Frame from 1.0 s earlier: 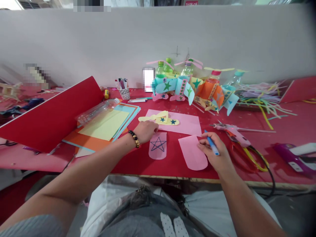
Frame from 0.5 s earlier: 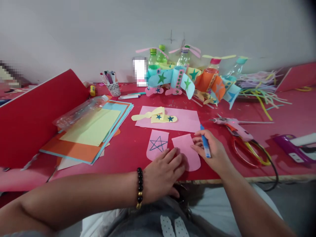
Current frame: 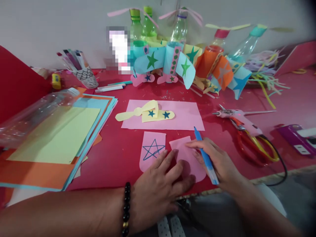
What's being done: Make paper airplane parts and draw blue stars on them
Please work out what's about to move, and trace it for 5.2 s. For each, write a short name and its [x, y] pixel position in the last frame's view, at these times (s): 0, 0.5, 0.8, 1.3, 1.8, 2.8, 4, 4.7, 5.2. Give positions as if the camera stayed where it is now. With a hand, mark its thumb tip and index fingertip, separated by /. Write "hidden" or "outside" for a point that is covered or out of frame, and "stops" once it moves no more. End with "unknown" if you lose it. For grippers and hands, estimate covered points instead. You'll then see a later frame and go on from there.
blue marker pen: [206, 157] [225, 161] [219, 162] [216, 160] [216, 160] [219, 160] [220, 175] [223, 161] [217, 159]
left hand: [185, 213]/[195, 177] [182, 208]/[192, 178] [181, 206]/[192, 178] [180, 211]/[192, 178] [175, 225]/[195, 179] [178, 224]/[196, 178] [180, 222]/[197, 176] [178, 224]/[197, 178] [178, 223]/[198, 178]
right hand: [195, 154]/[188, 146] [204, 156]/[201, 150] [201, 155]/[199, 152] [199, 154]/[197, 152] [198, 154]/[197, 152] [200, 153]/[198, 152] [199, 170]/[197, 170] [204, 155]/[202, 154] [200, 153]/[198, 152]

